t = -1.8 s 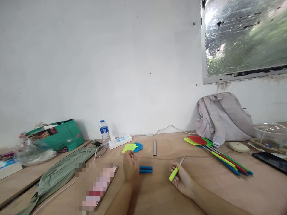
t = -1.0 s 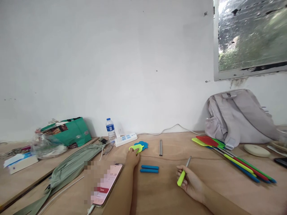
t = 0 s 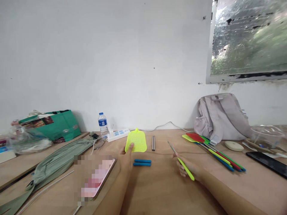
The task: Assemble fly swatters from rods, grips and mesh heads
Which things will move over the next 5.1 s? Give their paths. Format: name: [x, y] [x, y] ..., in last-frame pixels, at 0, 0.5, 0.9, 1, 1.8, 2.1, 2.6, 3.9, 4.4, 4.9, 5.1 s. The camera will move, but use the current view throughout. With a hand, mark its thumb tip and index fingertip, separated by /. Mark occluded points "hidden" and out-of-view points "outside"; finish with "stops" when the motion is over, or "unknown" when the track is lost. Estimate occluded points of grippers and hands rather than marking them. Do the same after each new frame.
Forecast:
yellow mesh swatter head: [136, 141] [147, 157] [148, 158] [148, 159] [150, 162] [149, 153] [142, 151] [106, 151] [95, 150] [87, 149] [89, 137]
telescopic rod with yellow grip: [181, 162] [177, 157] [176, 159] [176, 158] [176, 163] [175, 158] [173, 159] [161, 156] [157, 153] [151, 150] [154, 147]
left hand: [132, 143]/[132, 141] [144, 147]/[147, 148] [146, 148]/[148, 149] unknown
right hand: [174, 155]/[173, 159] [177, 160]/[172, 159] [176, 161]/[171, 159] [177, 161]/[172, 159] [175, 165]/[175, 167] [173, 160]/[171, 161] [171, 160]/[168, 161] [168, 160]/[166, 159] [177, 155]/[178, 156] [185, 153]/[187, 154] [183, 153]/[184, 154]

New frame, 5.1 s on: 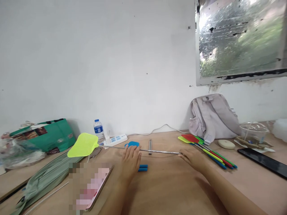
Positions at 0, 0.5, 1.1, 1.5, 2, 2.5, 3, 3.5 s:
yellow mesh swatter head: [84, 145] [60, 161] [86, 159] [85, 162] [77, 160] [75, 161] [77, 160] [93, 131]
telescopic rod with yellow grip: [150, 151] [147, 157] [152, 157] [152, 157] [151, 156] [153, 156] [157, 158] [167, 144]
left hand: [141, 154]/[142, 148] [145, 159]/[152, 155] [147, 162]/[150, 156] [142, 160]/[150, 157] [133, 157]/[137, 158] [130, 158]/[133, 157] [131, 158]/[133, 159] [107, 148]/[103, 145]
right hand: [179, 155]/[179, 156] [170, 158]/[171, 158] [181, 159]/[183, 161] [185, 158]/[186, 160] [190, 154]/[192, 158] [197, 154]/[200, 156] [199, 157]/[202, 160] [206, 152]/[206, 154]

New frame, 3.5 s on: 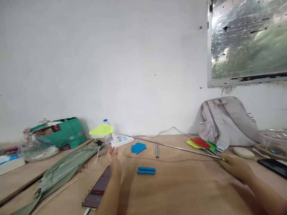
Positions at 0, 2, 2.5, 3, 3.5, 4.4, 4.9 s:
yellow mesh swatter head: [102, 130] [112, 160] [111, 161] [113, 155] [120, 152] [135, 154] [134, 153]
telescopic rod with yellow grip: [175, 148] [171, 160] [170, 160] [163, 161] [163, 163] [169, 164] [169, 164]
left hand: [115, 148]/[112, 145] [114, 158]/[115, 150] [116, 159]/[117, 151] [117, 154]/[122, 146] [125, 153]/[128, 146] [128, 151]/[125, 148] unknown
right hand: [219, 160]/[220, 161] [211, 162]/[216, 165] [208, 161]/[214, 165] [193, 172]/[193, 166] [185, 180]/[188, 173] [188, 175]/[188, 170] [184, 172]/[189, 171]

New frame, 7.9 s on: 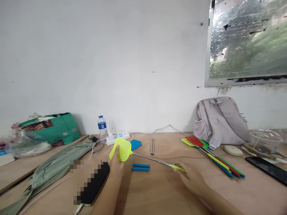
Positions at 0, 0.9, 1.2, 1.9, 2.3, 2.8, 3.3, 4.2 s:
yellow mesh swatter head: [122, 149] [142, 151] [146, 147] [185, 144] [192, 144] [182, 149] stops
telescopic rod with yellow grip: [159, 162] [167, 173] [173, 167] [202, 159] [207, 156] [210, 167] stops
silver metal rod: [153, 147] [153, 147] [153, 147] [153, 147] [153, 147] [153, 147] [155, 149] [183, 165]
left hand: [120, 144]/[118, 145] [141, 150]/[141, 148] [145, 149]/[144, 147] [134, 152]/[133, 152] [132, 156]/[134, 155] [139, 161]/[142, 162] [141, 163]/[144, 165] [144, 165]/[143, 166]
right hand: [177, 168]/[173, 168] [170, 176]/[179, 189] [177, 173]/[173, 169] [208, 164]/[201, 159] [204, 163]/[198, 159] [158, 157]/[154, 153] [157, 156]/[157, 155] [180, 157]/[177, 162]

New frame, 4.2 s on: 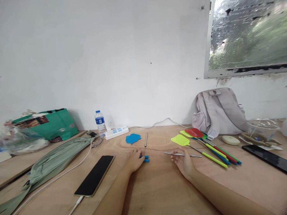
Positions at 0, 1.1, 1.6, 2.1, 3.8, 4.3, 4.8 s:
silver metal rod: [182, 155] [172, 154] [171, 152] [171, 154] [186, 174] [185, 175] [179, 164]
blue handle grip: [143, 157] [144, 153] [147, 152] [149, 154] [164, 168] [163, 167] [162, 162]
left hand: [143, 157]/[142, 158] [144, 155]/[145, 154] [148, 153]/[149, 153] [150, 154]/[152, 155] [172, 174]/[169, 169] [172, 176]/[162, 165] [169, 166]/[163, 159]
right hand: [178, 148]/[175, 152] [169, 152]/[171, 153] [176, 149]/[176, 150] [175, 153]/[174, 151] [182, 170]/[186, 176] [181, 170]/[184, 176] [171, 159]/[174, 166]

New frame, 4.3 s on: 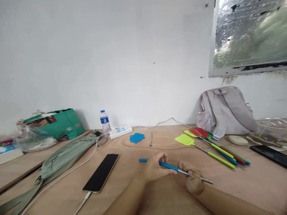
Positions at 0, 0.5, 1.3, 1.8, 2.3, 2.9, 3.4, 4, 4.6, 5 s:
silver metal rod: [191, 175] [185, 164] [191, 157] [192, 157] [191, 156] [191, 157] [191, 157] [191, 157] [190, 156] [181, 147]
blue handle grip: [169, 167] [167, 161] [174, 152] [175, 151] [175, 151] [175, 151] [176, 152] [175, 152] [173, 152] [176, 157]
left hand: [177, 176]/[167, 165] [174, 166]/[168, 159] [130, 153]/[126, 149] [129, 151]/[128, 147] [92, 177]/[87, 177] [92, 183]/[88, 181] [92, 183]/[88, 180] [91, 171]/[83, 171] [139, 144]/[141, 136] [140, 143]/[140, 141]
right hand: [186, 170]/[190, 176] [176, 158]/[179, 166] [178, 150]/[181, 157] [178, 150]/[181, 156] [178, 151]/[182, 157] [178, 151]/[182, 157] [178, 151]/[182, 157] [177, 151]/[181, 157] [177, 151]/[180, 154] [175, 151]/[177, 152]

